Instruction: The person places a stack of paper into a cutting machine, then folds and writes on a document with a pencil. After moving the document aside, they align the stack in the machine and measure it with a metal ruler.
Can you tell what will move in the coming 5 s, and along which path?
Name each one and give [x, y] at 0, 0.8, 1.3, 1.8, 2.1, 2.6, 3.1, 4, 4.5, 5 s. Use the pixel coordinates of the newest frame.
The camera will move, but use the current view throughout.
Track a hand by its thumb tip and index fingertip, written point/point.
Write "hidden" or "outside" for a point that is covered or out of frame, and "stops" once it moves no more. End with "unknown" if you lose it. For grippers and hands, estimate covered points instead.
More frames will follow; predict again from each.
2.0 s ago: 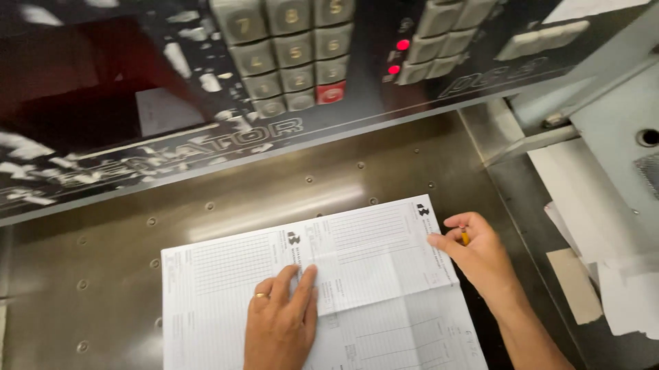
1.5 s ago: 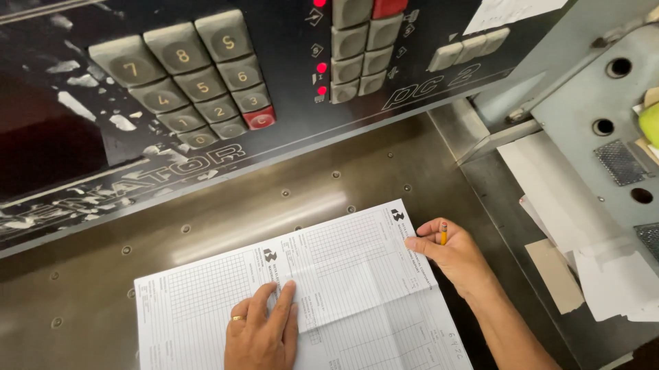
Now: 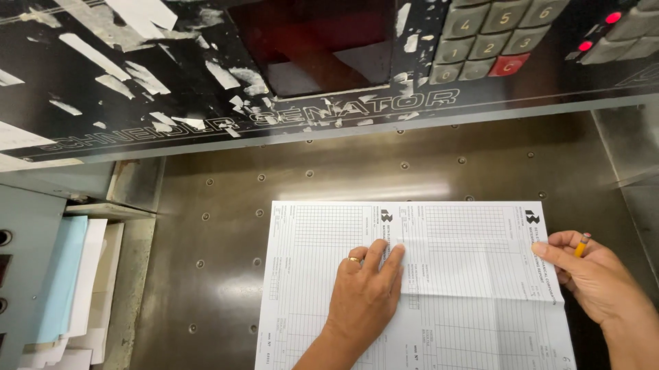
stack of printed forms: [407, 298] [407, 298] [407, 298] [407, 298] [382, 309] [347, 309] [326, 234] [322, 198] [334, 154] [338, 144]
creased paper document: [482, 303] [459, 304] [547, 282] [593, 285] [593, 285] [593, 285] [603, 294] [605, 300] stops
short yellow pencil: [582, 246] [589, 270] [584, 330] outside outside outside [531, 331] [415, 284] [425, 191] [425, 157]
left hand: [399, 272]/[398, 247] [385, 264]/[388, 246] [402, 263]/[399, 250] [355, 294]/[345, 265] outside/[198, 368] [180, 329]/[221, 302] [218, 364]/[244, 312] [258, 264]/[253, 232] [272, 184]/[267, 161] [277, 157]/[275, 138]
right hand: [539, 248]/[543, 246] [546, 258]/[553, 258] outside/[657, 287] [649, 336]/[647, 328] [582, 366]/[554, 367] outside [522, 329]/[527, 313] [418, 267]/[412, 242] [407, 185]/[411, 168] [406, 156]/[411, 140]

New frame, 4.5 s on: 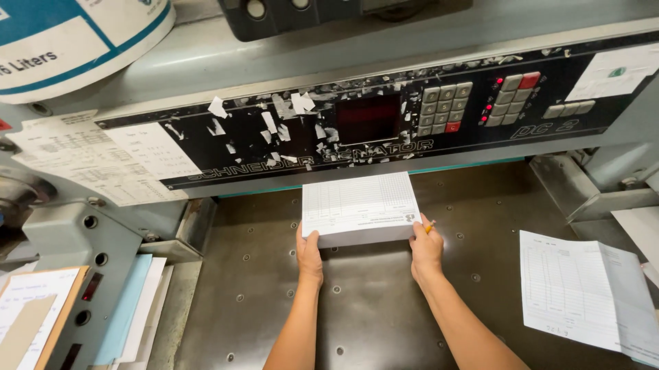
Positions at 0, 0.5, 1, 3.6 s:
stack of printed forms: [359, 206] [358, 202] [358, 196] [346, 216]
short yellow pencil: [429, 226] [423, 204] [423, 199] hidden
left hand: [315, 231]/[308, 216] [314, 214]/[310, 202] [315, 207]/[310, 196] outside
right hand: [416, 222]/[415, 211] [410, 203]/[411, 193] [410, 195]/[413, 188] outside

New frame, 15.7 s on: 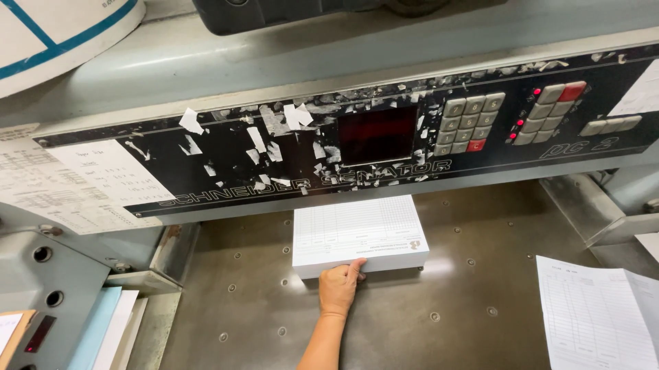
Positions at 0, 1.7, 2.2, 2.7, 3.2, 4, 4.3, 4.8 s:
stack of printed forms: [358, 232] [359, 234] [362, 233] [352, 222] [362, 237] [362, 242] [370, 248] hidden
left hand: [363, 258]/[360, 274] [364, 260]/[361, 276] [367, 260]/[365, 276] [313, 275]/[319, 275] [309, 254]/[307, 235] [316, 267]/[293, 240] [333, 282]/[305, 248] unknown

